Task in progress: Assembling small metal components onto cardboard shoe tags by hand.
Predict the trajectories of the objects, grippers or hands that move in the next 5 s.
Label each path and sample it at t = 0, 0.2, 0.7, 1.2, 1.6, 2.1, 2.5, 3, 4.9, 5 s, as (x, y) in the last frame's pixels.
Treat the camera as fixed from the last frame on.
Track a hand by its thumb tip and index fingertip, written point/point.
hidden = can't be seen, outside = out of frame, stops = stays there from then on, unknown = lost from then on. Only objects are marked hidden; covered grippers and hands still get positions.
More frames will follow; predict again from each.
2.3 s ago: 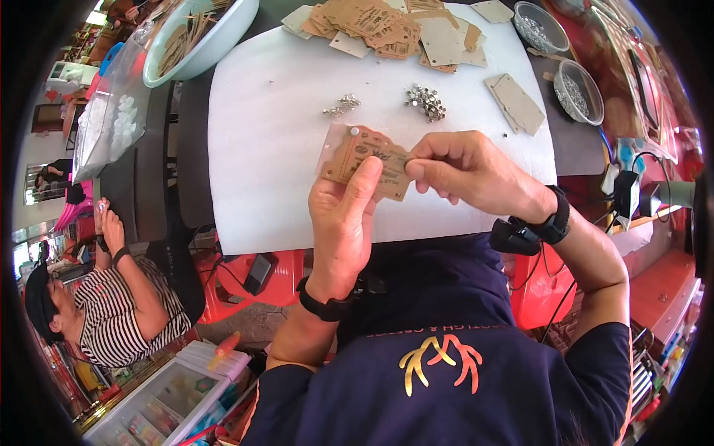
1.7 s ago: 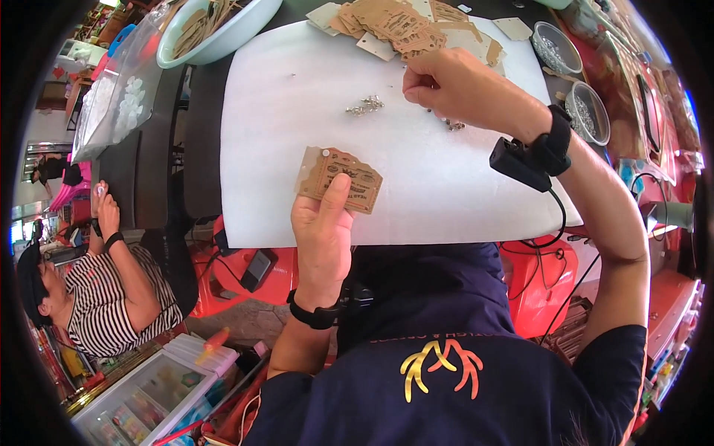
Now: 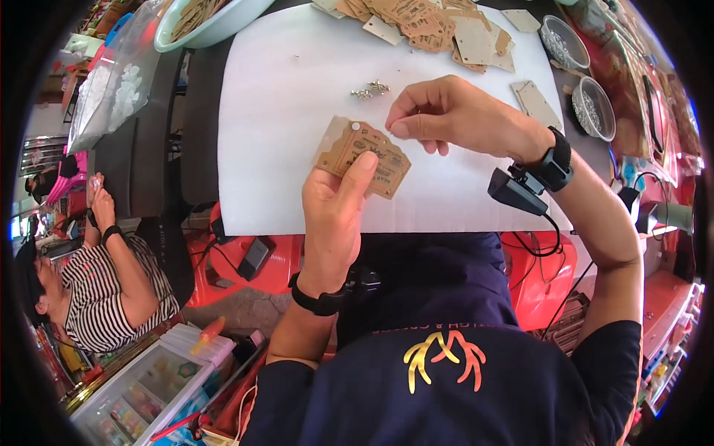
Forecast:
brown printed cardboard tag with backing: (361, 157) (372, 156) (387, 162) (385, 158) (383, 154) (383, 151) (386, 148) (389, 146) (395, 154) (396, 153)
left hand: (366, 157)/(369, 131) (381, 155)/(376, 126) (397, 168)/(395, 135) (399, 165)/(395, 133) (393, 158)/(389, 129) (397, 156)/(390, 124) (399, 156)/(393, 124) (400, 149)/(389, 116) (405, 157)/(409, 139) (405, 157)/(409, 139)
right hand: (400, 128)/(397, 135) (411, 142)/(402, 152) (428, 154)/(419, 165) (425, 146)/(419, 162) (428, 156)/(412, 161) (423, 156)/(410, 152) (426, 146)/(409, 143) (429, 146)/(413, 144) (522, 151)/(530, 152) (523, 150)/(531, 152)

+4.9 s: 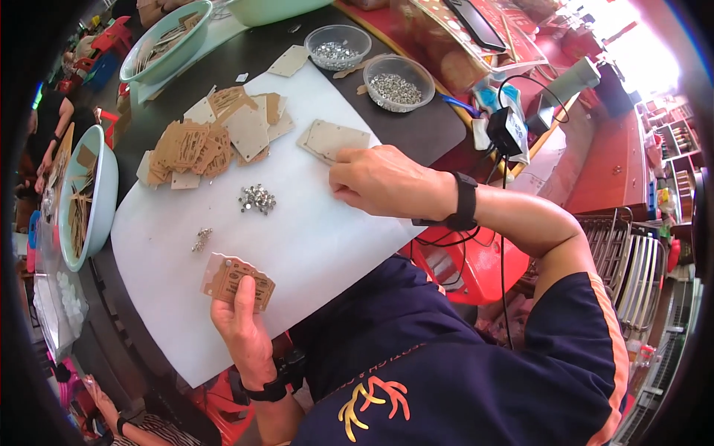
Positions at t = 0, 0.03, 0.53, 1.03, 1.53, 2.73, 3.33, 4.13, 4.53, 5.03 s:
brown printed cardboard tag with backing: (238, 282) (238, 281) (239, 271) (235, 269) (235, 270) (237, 270) (239, 269) (239, 268) (241, 269) (242, 274)
left hand: (244, 281)/(242, 262) (244, 281)/(242, 262) (245, 269)/(246, 251) (246, 265)/(242, 244) (248, 268)/(245, 245) (254, 269)/(244, 244) (249, 268)/(242, 244) (254, 266)/(249, 245) (258, 266)/(250, 246) (260, 270)/(252, 250)
right hand: (343, 192)/(352, 186) (343, 191)/(353, 185) (349, 204)/(353, 198) (277, 259)/(276, 255) (271, 259)/(269, 251) (272, 260)/(273, 252) (268, 244)/(267, 253) (269, 253)/(270, 249) (268, 252)/(266, 244) (272, 263)/(265, 253)

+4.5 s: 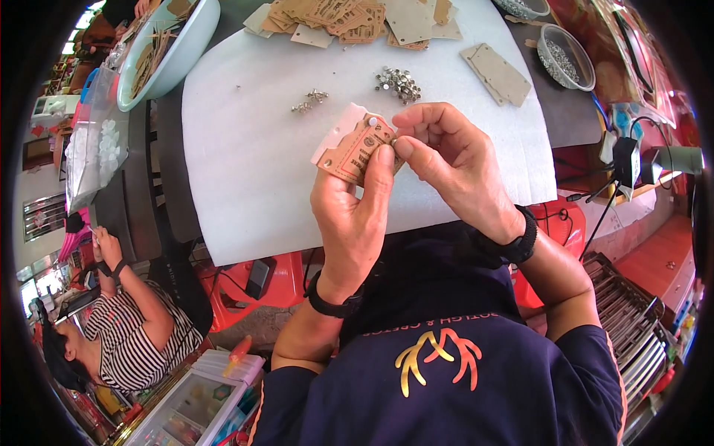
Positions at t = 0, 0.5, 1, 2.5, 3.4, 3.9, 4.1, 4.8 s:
brown printed cardboard tag with backing: (357, 146) (355, 152) (360, 157) (370, 158) (403, 150) (559, 125) (565, 127) (564, 132)
small silver rivet cap: (394, 142) hidden hidden hidden (413, 129) (561, 107) (569, 109) hidden
left hand: (384, 150)/(380, 125) (384, 156)/(380, 130) (385, 162)/(382, 142) (393, 166)/(398, 152) (392, 158)/(382, 125) (515, 209)/(526, 182) (557, 204)/(557, 186) (554, 162)/(564, 139)
right hand: (402, 141)/(398, 132) (402, 154)/(394, 141) (403, 159)/(395, 146) (408, 166)/(406, 158) (446, 157)/(441, 149) (576, 125)/(573, 125) (579, 123)/(578, 122) (568, 121)/(572, 121)

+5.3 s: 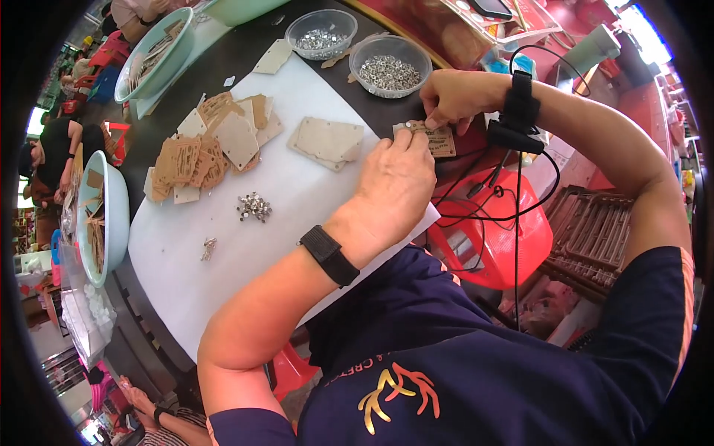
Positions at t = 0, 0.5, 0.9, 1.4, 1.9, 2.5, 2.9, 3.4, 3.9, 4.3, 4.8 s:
brown printed cardboard tag with backing: (426, 139) (425, 138) (429, 136) (422, 153) (326, 269) (245, 303) (218, 307) (216, 301) (202, 328) stops
small silver rivet cap: hidden hidden (431, 120) hidden hidden (237, 275) (211, 284) (211, 280) (193, 313) stops
left hand: (426, 179)/(420, 154) (424, 180)/(420, 152) (426, 170)/(426, 142) (419, 159)/(409, 140) (326, 278)/(318, 275) (196, 347)/(226, 262) (233, 318)/(237, 287) (226, 309)/(228, 286) (208, 328)/(213, 317) (213, 326)/(220, 319) (211, 327)/(220, 319)
right hand: (428, 126)/(439, 122) (444, 112)/(456, 120) (453, 132)/(458, 148) (462, 159)/(466, 148) (373, 246)/(375, 230) (281, 283)/(295, 280) (243, 294)/(257, 295) (255, 261)/(255, 268) (222, 230)/(245, 237) (215, 222)/(220, 214) (224, 222)/(230, 218)

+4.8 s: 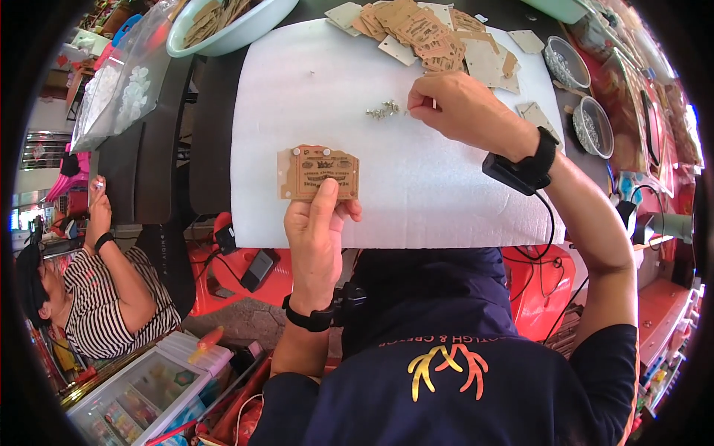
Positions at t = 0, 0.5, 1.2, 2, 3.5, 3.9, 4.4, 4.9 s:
brown printed cardboard tag with backing: (318, 173) (342, 163) (354, 152) (389, 142) (398, 143) (395, 140) (413, 141) (418, 140)
small silver rivet cap: (327, 152) (353, 141) (365, 131) (402, 121) (420, 129) (416, 126) (422, 126) (427, 125)
left hand: (328, 182)/(346, 182) (350, 173)/(368, 171) (362, 163)/(379, 160) (398, 153)/(412, 145) (412, 160)/(419, 151) (425, 158)/(427, 145) (422, 157)/(432, 154) (432, 157)/(439, 154)
right hand: (422, 105)/(427, 107) (434, 135)/(433, 133) (433, 127)/(437, 122) (441, 152)/(423, 135) (448, 151)/(441, 125) (446, 151)/(442, 118) (460, 155)/(446, 127) (462, 162)/(447, 127)

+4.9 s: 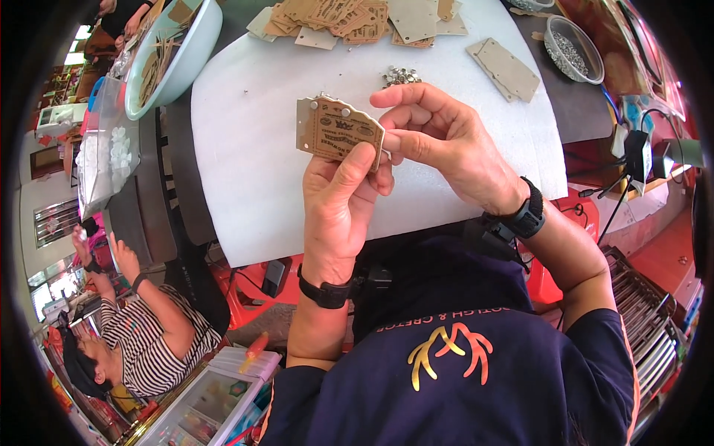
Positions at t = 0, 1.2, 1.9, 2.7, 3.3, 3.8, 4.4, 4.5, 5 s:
brown printed cardboard tag with backing: (340, 132) (334, 143) (341, 138) (305, 150) (305, 149) (320, 136) (346, 126) (348, 126) (354, 125)
small silver rivet cap: (346, 111) (351, 118) (361, 119) (318, 132) (318, 131) (334, 114) (368, 103) (369, 102) (376, 101)
left hand: (359, 144)/(373, 136) (368, 153)/(361, 127) (374, 152)/(384, 142) (332, 160)/(335, 148) (333, 159)/(339, 151) (351, 143)/(361, 138) (382, 133)/(389, 124) stops
right hand: (394, 139)/(374, 103) (394, 128)/(387, 113) (402, 137)/(394, 143) (440, 102)/(439, 95) (423, 103)/(429, 98) (438, 136)/(442, 130) (406, 130)/(406, 132) (405, 132)/(406, 132) (409, 132)/(413, 131)

